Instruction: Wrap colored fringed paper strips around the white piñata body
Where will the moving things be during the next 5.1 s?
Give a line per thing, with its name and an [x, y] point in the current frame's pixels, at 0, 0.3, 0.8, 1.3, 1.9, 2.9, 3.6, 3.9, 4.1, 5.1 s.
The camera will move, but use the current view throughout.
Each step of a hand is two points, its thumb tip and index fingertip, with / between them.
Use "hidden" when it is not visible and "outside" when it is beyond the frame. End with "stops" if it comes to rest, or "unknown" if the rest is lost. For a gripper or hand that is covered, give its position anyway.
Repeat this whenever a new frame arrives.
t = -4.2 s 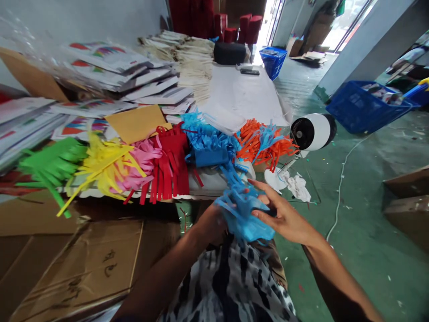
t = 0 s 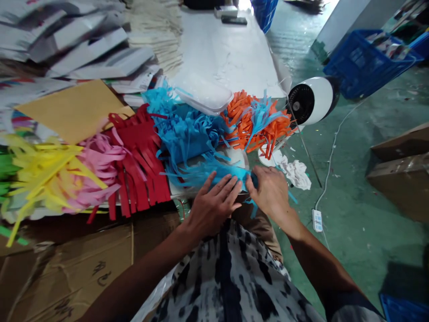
blue fringed paper sheet: [235, 175] [243, 179] [235, 176] [243, 176] [247, 186] [242, 187] [239, 186] [247, 187] [250, 187] [246, 183]
left hand: [239, 202]/[245, 186] [236, 202]/[245, 187] [219, 193]/[227, 186] [236, 200]/[240, 187] [235, 195]/[243, 190] [229, 183]/[223, 186] [209, 192]/[224, 189] [234, 197]/[244, 192] [248, 195]/[251, 191] [241, 191]/[247, 186]
right hand: [249, 176]/[252, 178] [293, 180]/[289, 171] [251, 201]/[241, 186] [258, 197]/[251, 190] [263, 199]/[258, 193] [261, 187]/[264, 190] [265, 199]/[256, 189] [263, 196]/[255, 189] [262, 195]/[258, 190] [259, 192]/[250, 187]

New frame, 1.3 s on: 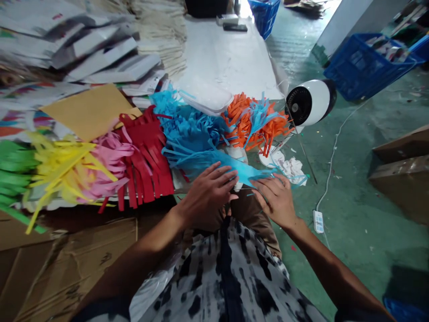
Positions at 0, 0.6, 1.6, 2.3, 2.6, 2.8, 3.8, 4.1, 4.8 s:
blue fringed paper sheet: [241, 172] [245, 181] [241, 183] [238, 182] [244, 182] [248, 182] [244, 179] [237, 179] [248, 179]
left hand: [234, 194]/[239, 182] [234, 190]/[241, 186] [228, 178]/[222, 181] [210, 186]/[223, 184] [233, 191]/[242, 186] [246, 189]/[249, 186] [239, 186]/[245, 181] [210, 173]/[217, 177] [242, 179]/[239, 181]
right hand: [255, 192]/[249, 185] [259, 194]/[255, 188] [259, 182]/[261, 186] [262, 194]/[253, 184] [260, 191]/[253, 184] [260, 190]/[256, 186] [257, 187]/[248, 182] [268, 192]/[257, 184] [256, 183]/[255, 184]

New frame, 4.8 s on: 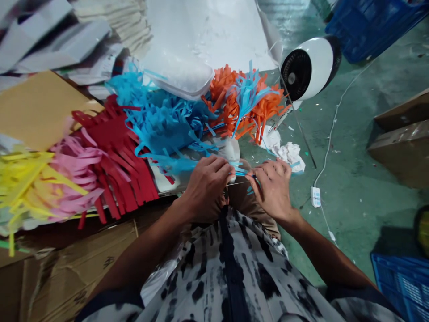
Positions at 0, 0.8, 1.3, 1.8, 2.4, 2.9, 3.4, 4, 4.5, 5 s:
blue fringed paper sheet: [240, 173] [238, 174] [237, 185] [225, 218] [214, 208] [208, 202] [193, 188] [190, 181] [199, 172] [203, 170]
left hand: [233, 173]/[230, 175] [226, 179]/[235, 175] [231, 193]/[236, 187] [232, 223]/[233, 209] [206, 186]/[201, 183] [217, 185]/[216, 185] [199, 173]/[199, 176] [197, 174]/[197, 179] [191, 164]/[190, 159] [190, 162]/[193, 164]
right hand: [249, 176]/[248, 176] [253, 180]/[245, 175] [247, 186]/[243, 185] [243, 198]/[240, 199] [216, 192]/[214, 191] [221, 179]/[219, 169] [200, 165]/[195, 160] [193, 164]/[192, 164] [186, 87]/[191, 94] [182, 81]/[186, 81]

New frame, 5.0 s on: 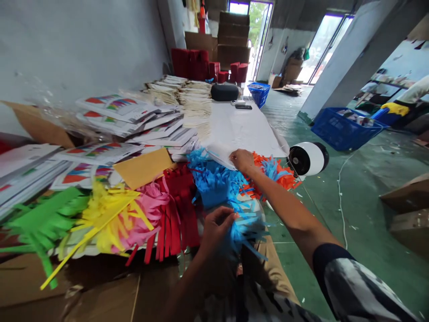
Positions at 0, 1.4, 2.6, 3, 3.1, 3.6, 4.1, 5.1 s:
blue fringed paper sheet: [244, 224] [254, 234] [270, 248] [277, 258] [278, 255] [276, 249] [271, 248] [291, 165]
left hand: [237, 215]/[235, 217] [257, 239]/[250, 232] [275, 241]/[263, 234] [285, 248]/[272, 241] [285, 248]/[273, 241] [279, 246]/[274, 246] [283, 249]/[281, 250] [259, 255]/[261, 258]
right hand: [230, 158]/[231, 158] [265, 235]/[265, 239] [283, 241]/[282, 244] [288, 246]/[289, 249] [290, 245]/[293, 249] [294, 245]/[291, 250] [292, 244]/[292, 254] [318, 168]/[315, 160]

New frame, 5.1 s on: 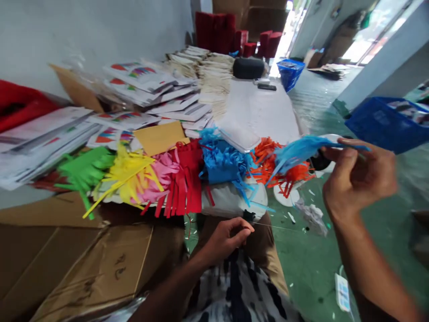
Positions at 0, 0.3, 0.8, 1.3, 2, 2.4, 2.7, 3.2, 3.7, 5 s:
blue fringed paper sheet: [305, 150] [289, 156] [279, 159] stops
red fringed paper sheet: [187, 176] [187, 176] [187, 176] [185, 177] [171, 138] [233, 196] [276, 221] [290, 204] [281, 215] [242, 220]
left hand: [252, 230]/[253, 234] [220, 215]/[223, 218] [192, 159]/[190, 150] [191, 153]/[190, 155] [139, 94]/[151, 106] [247, 174]/[251, 178] [280, 207]/[292, 196] [268, 177]/[282, 178] [253, 207]/[288, 227] [233, 231]/[249, 221]
right hand: [335, 155]/[334, 146] [277, 175]/[269, 169] [293, 204]/[295, 205] [302, 223]/[302, 221] [301, 226]/[298, 221] [293, 231]/[305, 207] [286, 221]/[287, 218] [312, 237]/[311, 237] [319, 224]/[314, 224] [285, 242]/[272, 219]

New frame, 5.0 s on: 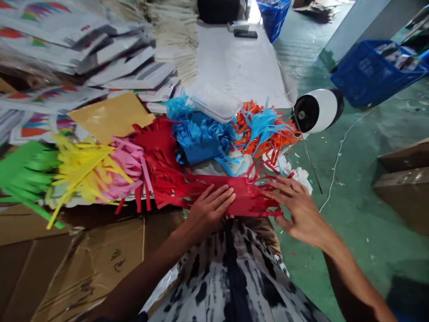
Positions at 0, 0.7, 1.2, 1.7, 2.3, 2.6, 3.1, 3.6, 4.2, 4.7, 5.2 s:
red fringed paper sheet: [231, 196] [228, 191] [233, 188] [229, 183] [229, 182] [233, 180] [235, 180] [238, 179] [232, 185] stops
left hand: [223, 208]/[238, 196] [230, 208]/[239, 192] [224, 202]/[231, 192] [218, 186]/[214, 188] [218, 184]/[214, 185] [226, 190]/[237, 181] [213, 195]/[228, 193] [225, 199]/[236, 191] [230, 198]/[235, 193] [216, 186]/[213, 189] [216, 183]/[214, 180]
right hand: [275, 209]/[261, 190] [231, 157]/[226, 156] [249, 198]/[243, 191] [245, 179]/[250, 182] [244, 177]/[250, 180] [247, 174]/[253, 176] [256, 197]/[247, 188] [254, 194]/[245, 187] [247, 196]/[234, 187] [247, 183]/[250, 187] [245, 181]/[249, 179]

